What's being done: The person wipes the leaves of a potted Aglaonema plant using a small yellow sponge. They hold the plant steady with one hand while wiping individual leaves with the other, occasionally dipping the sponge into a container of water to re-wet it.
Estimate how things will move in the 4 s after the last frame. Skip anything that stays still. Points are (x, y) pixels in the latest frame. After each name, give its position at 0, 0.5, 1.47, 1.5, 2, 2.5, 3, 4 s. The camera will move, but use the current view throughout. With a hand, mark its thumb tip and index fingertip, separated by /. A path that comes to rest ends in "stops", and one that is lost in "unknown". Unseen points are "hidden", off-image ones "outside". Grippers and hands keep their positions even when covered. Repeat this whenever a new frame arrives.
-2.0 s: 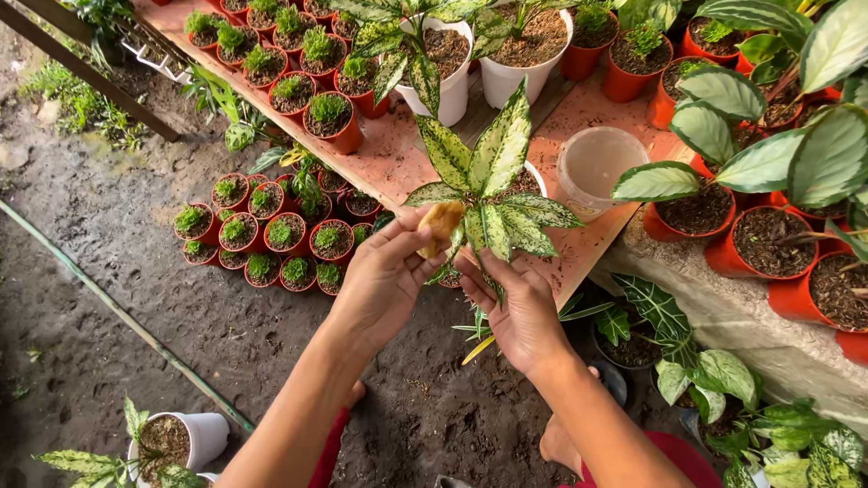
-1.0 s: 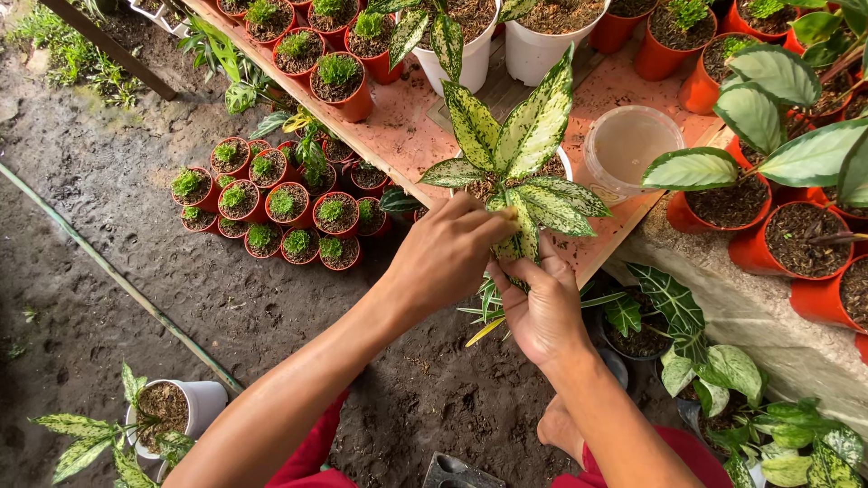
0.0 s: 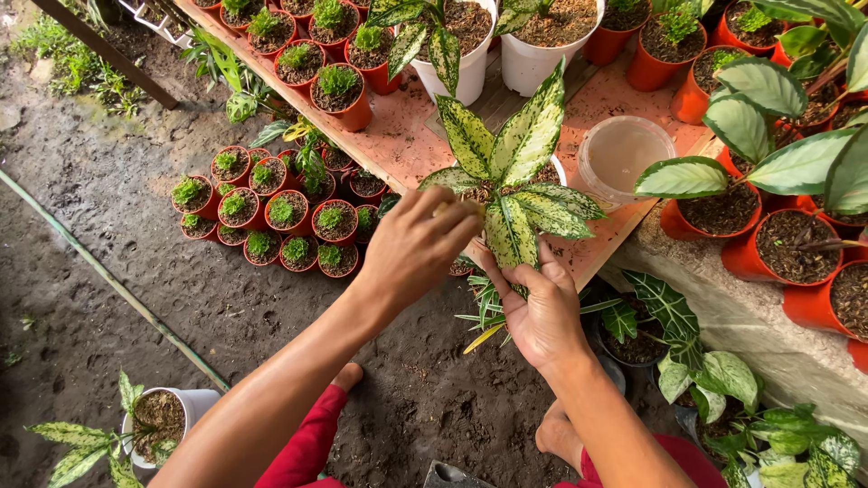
small yellow sponge: hidden hidden (509, 197) (510, 196) (521, 215) (532, 235) (502, 215) (514, 215)
left hand: (466, 234)/(487, 217) (478, 211)/(500, 190) (485, 213)/(506, 196) (487, 213)/(507, 196) (476, 212)/(495, 191) (514, 274)/(535, 249) (478, 240)/(501, 222) (487, 230)/(512, 217)
right hand: (509, 272)/(514, 227) (512, 266)/(514, 229) (518, 265)/(515, 224) (517, 265)/(516, 223) (518, 265)/(516, 226) (569, 245)/(535, 231) (527, 252)/(522, 222) (513, 260)/(513, 218)

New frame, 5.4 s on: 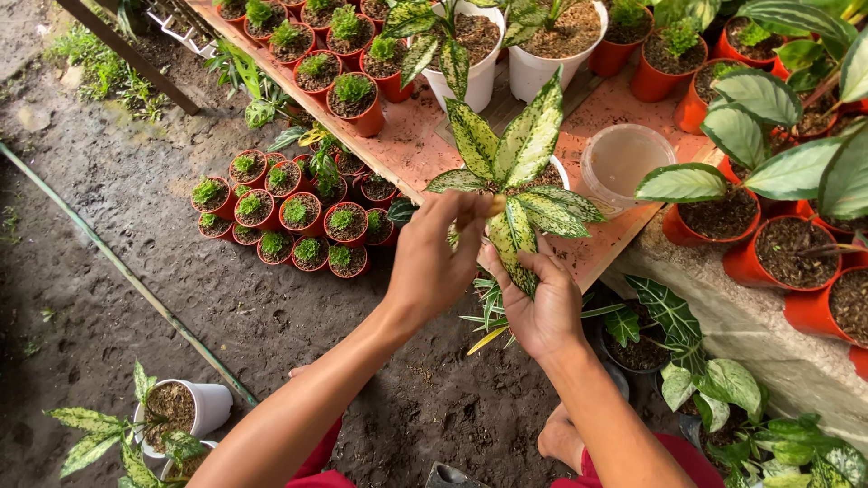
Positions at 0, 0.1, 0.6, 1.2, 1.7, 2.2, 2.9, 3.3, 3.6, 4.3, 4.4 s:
small yellow sponge: (492, 205) (503, 194) (527, 227) (515, 306) (508, 243) (503, 191) hidden hidden hidden (522, 213) (531, 233)
left hand: (479, 222)/(487, 212) (491, 210)/(502, 199) (516, 263)/(526, 240) (487, 307)/(504, 297) (477, 207)/(498, 192) (480, 200)/(499, 189) (481, 224)/(501, 216) (501, 220)/(510, 200) (489, 256)/(501, 240) (513, 257)/(522, 228) (522, 268)/(530, 243)
right hand: (527, 256)/(520, 226) (527, 253)/(516, 221) (569, 239)/(528, 229) (524, 251)/(510, 217) (525, 257)/(519, 218) (525, 255)/(516, 219) (530, 257)/(529, 220) (529, 258)/(527, 218) (530, 258)/(535, 224) (551, 245)/(531, 224) (573, 238)/(532, 223)

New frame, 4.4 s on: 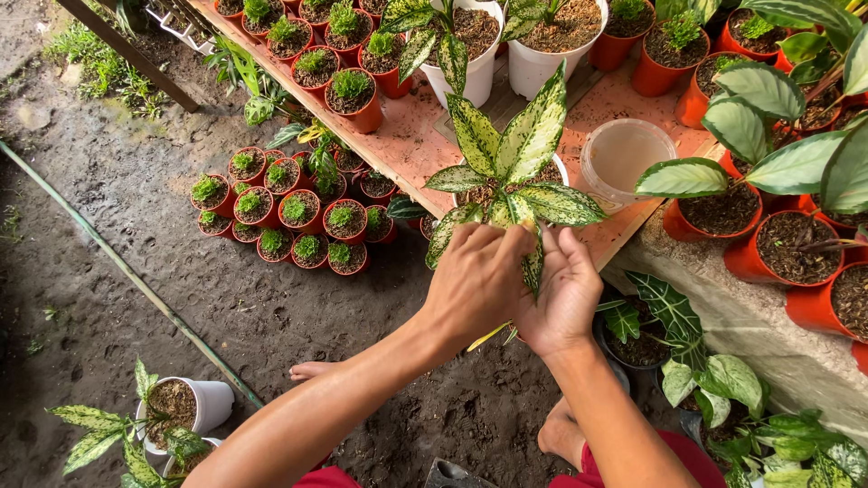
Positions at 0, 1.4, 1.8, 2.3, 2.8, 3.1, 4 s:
small yellow sponge: (526, 229) (545, 239) (540, 284) (508, 205) (521, 260) (536, 314) hidden
left hand: (518, 265)/(525, 240) (518, 261)/(531, 248) (511, 302)/(521, 294) (489, 214)/(504, 199) (502, 290)/(513, 277) (510, 320)/(518, 301) (640, 141)/(643, 139)
right hand: (570, 235)/(528, 219) (590, 230)/(540, 236) (566, 229)/(516, 215) (518, 257)/(530, 215) (543, 245)/(527, 213) (550, 242)/(509, 214) (592, 246)/(560, 242)

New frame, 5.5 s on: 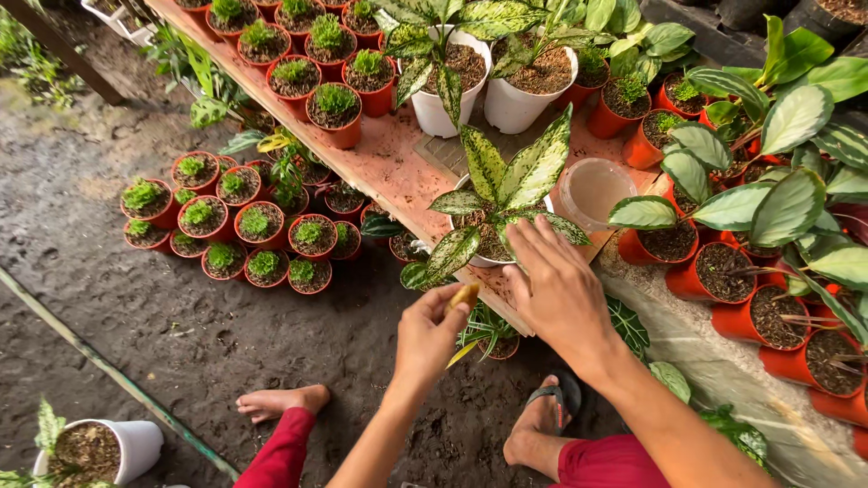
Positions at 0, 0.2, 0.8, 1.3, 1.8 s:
small yellow sponge: (464, 296) (465, 289) (504, 216) stops
left hand: (465, 304)/(462, 285) (467, 298)/(461, 277) (511, 239)/(505, 214) (506, 232)/(492, 201) (500, 238)/(481, 205)
right hand: (509, 269)/(513, 225) (511, 251)/(511, 215) (528, 216)/(520, 211) (532, 214)/(524, 204) (536, 217)/(534, 204)

